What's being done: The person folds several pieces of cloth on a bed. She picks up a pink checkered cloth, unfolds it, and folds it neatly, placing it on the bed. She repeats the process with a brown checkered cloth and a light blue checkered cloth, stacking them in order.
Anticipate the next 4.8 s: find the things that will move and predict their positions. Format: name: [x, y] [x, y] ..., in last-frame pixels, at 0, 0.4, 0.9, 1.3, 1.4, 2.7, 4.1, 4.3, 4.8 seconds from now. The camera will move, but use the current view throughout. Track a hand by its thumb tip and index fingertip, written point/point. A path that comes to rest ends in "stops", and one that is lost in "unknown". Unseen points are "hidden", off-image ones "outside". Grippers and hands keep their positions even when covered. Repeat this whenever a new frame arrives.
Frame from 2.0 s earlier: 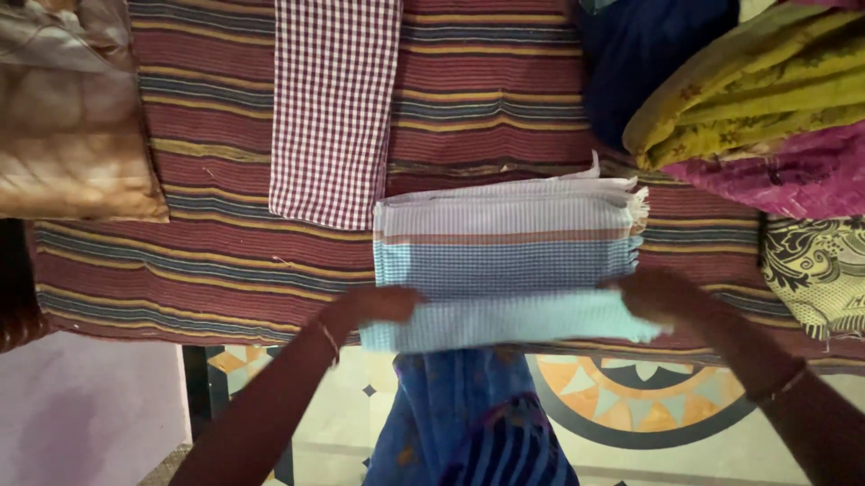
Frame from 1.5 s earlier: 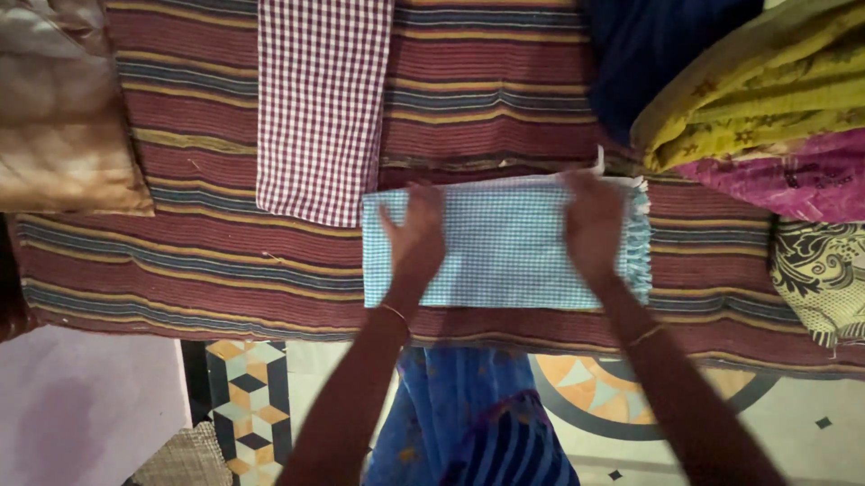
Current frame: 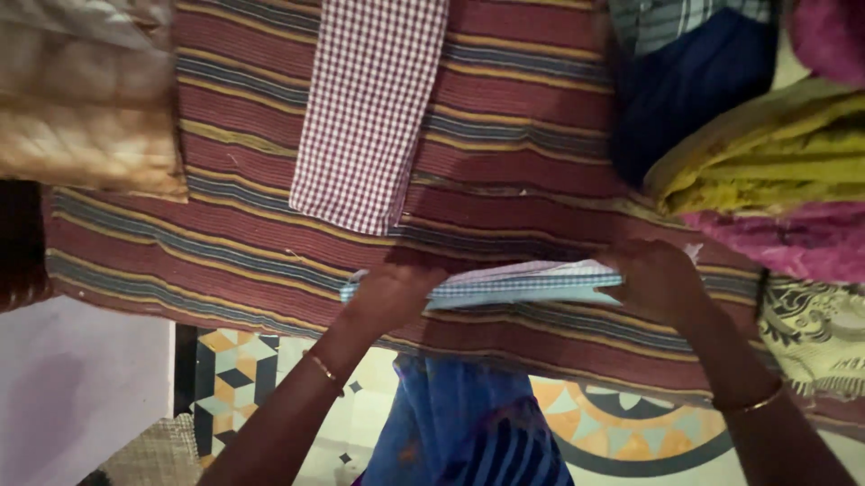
light blue checkered cloth: [520, 283] [480, 196] [346, 86] [363, 96] [366, 99] [312, 170] stops
grey-green plaid cloth: [679, 19] [679, 19] [679, 19] [679, 19] [679, 19] [713, 80] hidden hidden hidden
left hand: [422, 294]/[441, 274] [380, 268]/[391, 228] [344, 234]/[333, 203] [398, 175]/[376, 139] [404, 167]/[375, 125] [531, 203]/[463, 137] unknown
right hand: [600, 290]/[598, 254] [572, 165]/[569, 134] outside [418, 89]/[408, 51] [399, 100]/[394, 57] [746, 98]/[737, 97] unknown

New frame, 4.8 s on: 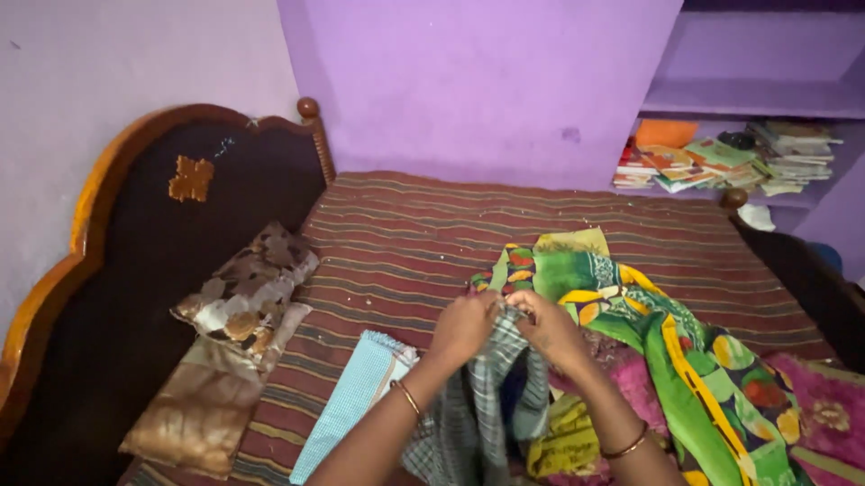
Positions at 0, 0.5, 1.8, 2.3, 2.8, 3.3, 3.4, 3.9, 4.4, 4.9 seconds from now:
grey-green plaid cloth: [484, 392] [466, 353] [503, 317] [506, 355] [474, 370] [522, 359] [523, 355] [478, 366] [490, 357] [517, 350]
left hand: [501, 309]/[498, 301] [423, 294]/[427, 283] [378, 309]/[379, 294] [410, 321]/[408, 324] [493, 316]/[490, 312] [417, 344]/[422, 345] [400, 332]/[405, 332] [485, 313]/[488, 309] [480, 334]/[475, 332] [377, 348]/[375, 348]
right hand: [517, 319]/[510, 303] [553, 325]/[546, 308] [675, 285]/[671, 286] [687, 297]/[680, 293] [515, 314]/[508, 315] [635, 277]/[622, 283] [640, 293]/[626, 295] [528, 309]/[521, 310] [544, 296]/[539, 296] [645, 280]/[631, 274]

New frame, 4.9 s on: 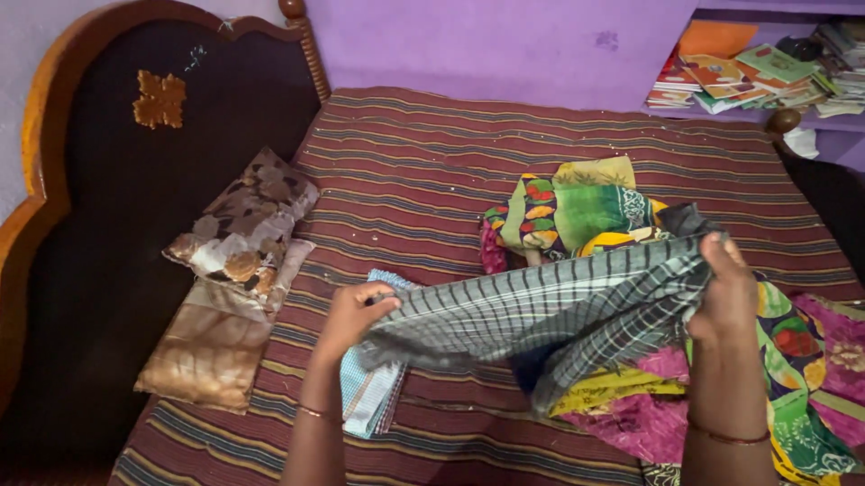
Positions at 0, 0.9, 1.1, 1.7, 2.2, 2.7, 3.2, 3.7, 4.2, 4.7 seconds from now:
grey-green plaid cloth: [554, 308] [481, 308] [430, 325] [475, 331] [463, 332] [501, 312] [439, 341] [440, 345] [516, 319] [521, 328]
left hand: [398, 303]/[395, 301] [458, 281]/[463, 276] [490, 285]/[488, 271] [471, 278]/[464, 271] [495, 277]/[488, 269] [492, 277]/[491, 268] [462, 273]/[483, 261] [482, 282]/[494, 261] [520, 277]/[514, 263] [530, 273]/[537, 256]
right hand: [714, 233]/[695, 225] [524, 269]/[521, 247] [508, 287]/[499, 272] [518, 282]/[511, 269] [521, 270]/[514, 264] [519, 275]/[522, 264] [493, 305]/[504, 255] [516, 274]/[515, 257] [536, 266]/[533, 267] [546, 265]/[537, 261]

